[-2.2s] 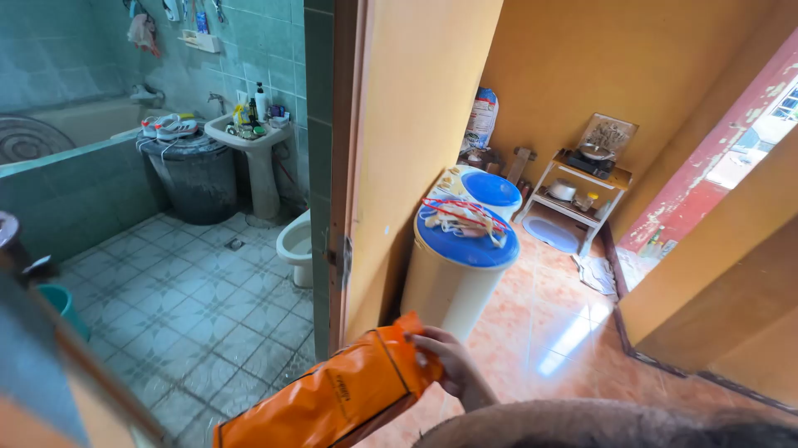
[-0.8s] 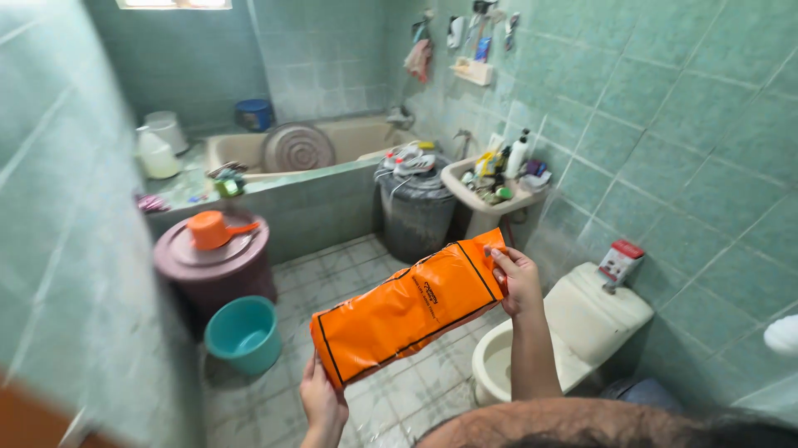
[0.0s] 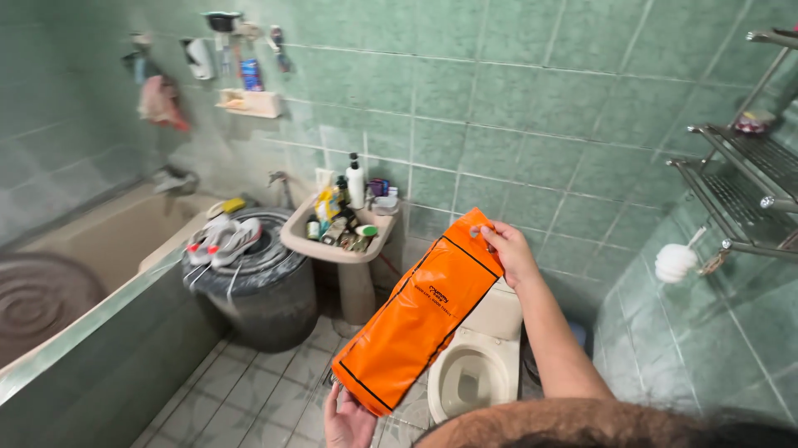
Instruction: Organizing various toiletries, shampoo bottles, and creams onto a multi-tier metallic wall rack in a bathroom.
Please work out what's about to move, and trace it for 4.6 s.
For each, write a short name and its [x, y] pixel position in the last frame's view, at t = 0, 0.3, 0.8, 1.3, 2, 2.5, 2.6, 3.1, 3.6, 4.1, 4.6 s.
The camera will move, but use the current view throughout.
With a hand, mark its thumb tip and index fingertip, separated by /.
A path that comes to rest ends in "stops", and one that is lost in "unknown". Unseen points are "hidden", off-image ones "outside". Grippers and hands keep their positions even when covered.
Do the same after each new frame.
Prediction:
orange hanging tissue pack: [418, 314] [432, 282] [464, 273] [483, 224] [507, 238] [510, 245] [509, 243] [512, 239] [513, 238] [499, 233] [496, 223]
left hand: [334, 383]/[356, 371] [353, 331]/[382, 325] [415, 279]/[435, 295] [465, 215]/[483, 230] [508, 237]/[522, 255] [508, 240]/[523, 259] [506, 239]/[522, 259] [502, 240]/[526, 254] [500, 242]/[526, 254] [494, 244]/[516, 255] [498, 246]/[505, 240]
right hand: [483, 230]/[475, 230] [490, 191]/[482, 195] [531, 203]/[521, 203] [567, 235]/[569, 229] [496, 236]/[502, 222] [511, 243]/[514, 232] [511, 241]/[513, 230] [507, 243]/[518, 240] [511, 251]/[517, 247] [510, 259]/[531, 250] [542, 271]/[541, 268]

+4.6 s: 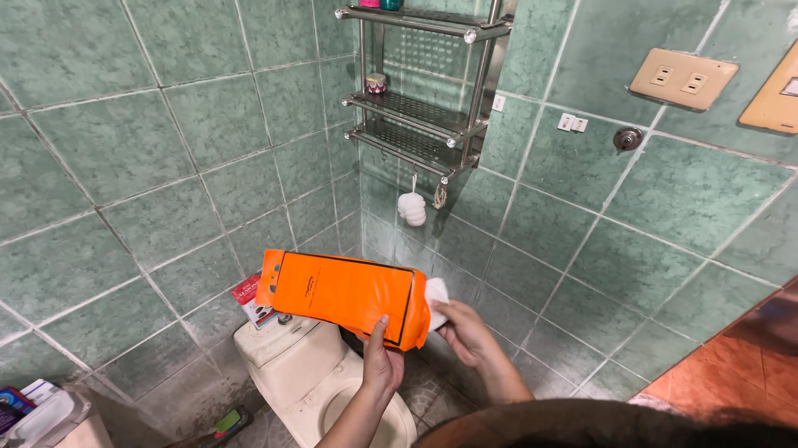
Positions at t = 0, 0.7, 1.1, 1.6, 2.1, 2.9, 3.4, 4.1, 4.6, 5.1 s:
orange hanging tissue pack: [347, 296] [367, 298] [364, 301] [368, 305] [366, 304] [334, 242] [351, 185] [395, 222] [427, 285] [418, 279]
left hand: [381, 318]/[365, 302] [384, 318]/[381, 302] [374, 317]/[389, 307] [372, 318]/[395, 309] [373, 321]/[389, 312] [357, 291]/[341, 262] [358, 264]/[344, 215] [359, 299]/[350, 231] [378, 346]/[381, 282] [369, 357]/[376, 293]
right hand: [437, 302]/[427, 299] [440, 298]/[429, 288] [425, 309]/[416, 302] [413, 321]/[411, 307] [413, 321]/[407, 318] [413, 306]/[407, 305] [400, 310]/[397, 309] [468, 167]/[477, 131] [459, 210]/[461, 194] [448, 170]/[449, 172]

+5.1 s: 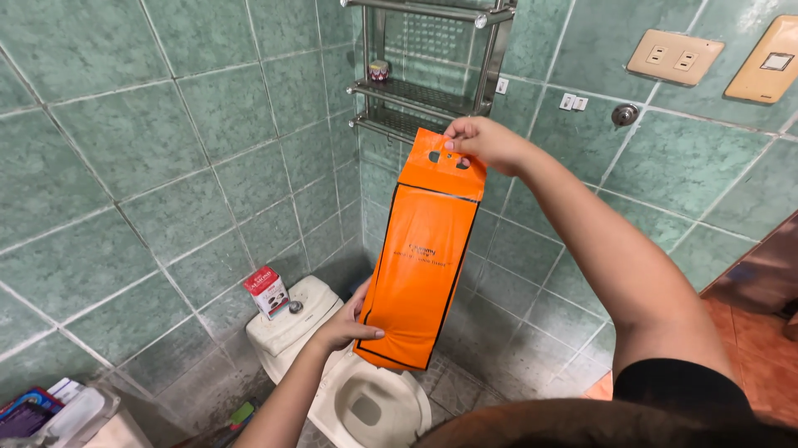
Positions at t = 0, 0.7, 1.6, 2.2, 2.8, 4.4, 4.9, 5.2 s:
orange hanging tissue pack: [421, 255] [398, 279] [381, 217] [387, 209] stops
left hand: [379, 335]/[379, 275] [403, 209]/[406, 205] [384, 150]/[388, 152] [388, 140]/[388, 140] [387, 146]/[388, 146] [357, 283]/[364, 282] unknown
right hand: [444, 147]/[445, 148] [407, 201]/[402, 202] [390, 154]/[390, 154] [396, 143]/[397, 143] [395, 150]/[399, 153] [413, 255]/[409, 250] unknown

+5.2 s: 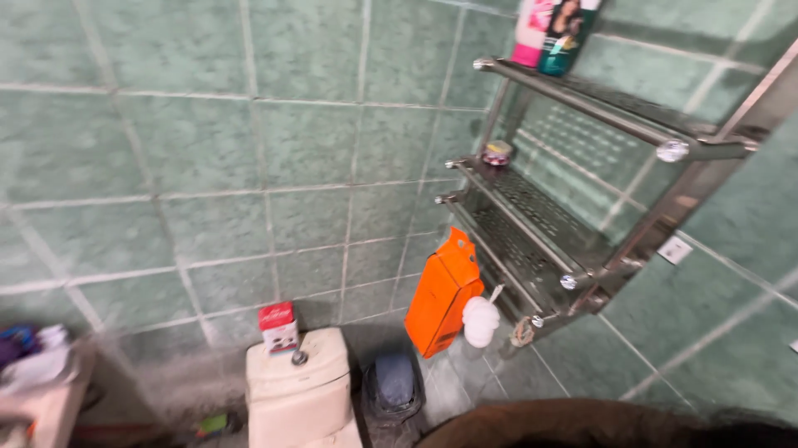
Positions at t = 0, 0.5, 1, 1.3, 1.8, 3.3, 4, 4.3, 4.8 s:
white apple bottle with green cap: hidden [22, 430] [22, 430] [15, 426] outside [459, 161] outside outside outside
Cream Silk tube with teal cap: [567, 35] [567, 35] [567, 35] [567, 35] [567, 35] [567, 35] outside outside outside

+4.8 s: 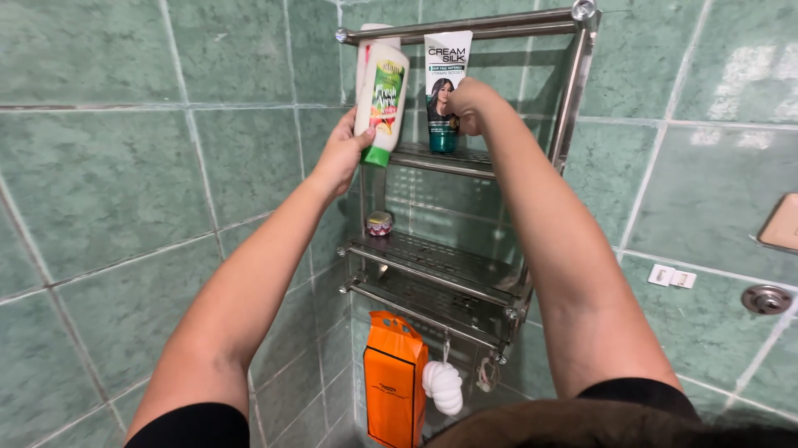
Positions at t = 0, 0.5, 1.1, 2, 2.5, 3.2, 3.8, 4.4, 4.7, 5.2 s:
white apple bottle with green cap: [383, 105] [397, 89] [402, 90] [461, 73] stops
Cream Silk tube with teal cap: [445, 90] [439, 90] [434, 97] [573, 26] stops
left hand: [375, 130]/[372, 104] [396, 113]/[389, 91] [411, 129]/[379, 75] [335, 225]/[326, 195] outside unknown
right hand: [440, 105]/[440, 97] [438, 98]/[451, 87] [432, 111]/[442, 91] [455, 105]/[477, 77] outside outside outside outside outside outside

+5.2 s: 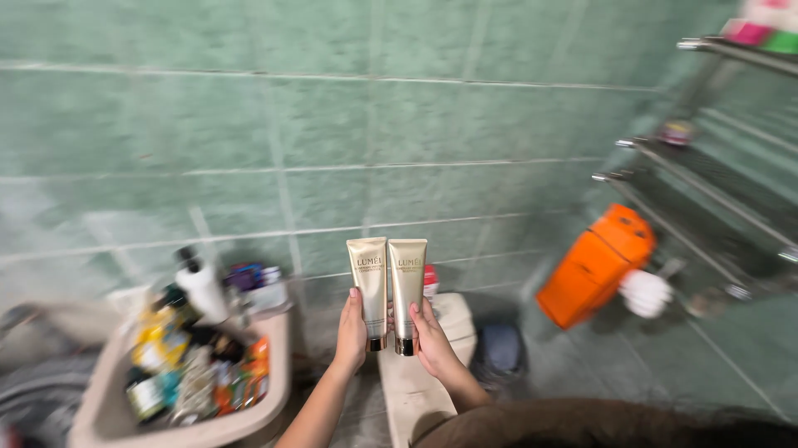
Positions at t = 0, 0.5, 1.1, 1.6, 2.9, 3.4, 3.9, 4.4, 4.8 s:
gold Lumiel tube: [370, 290] [515, 243] outside outside outside outside outside outside outside
gold Lumiel tube: [407, 292] [584, 281] outside outside outside outside outside outside outside
left hand: [353, 289]/[377, 289] [527, 275]/[520, 248] outside outside outside outside outside outside outside
right hand: [414, 304]/[402, 293] [569, 313]/[594, 277] outside outside outside outside outside outside outside

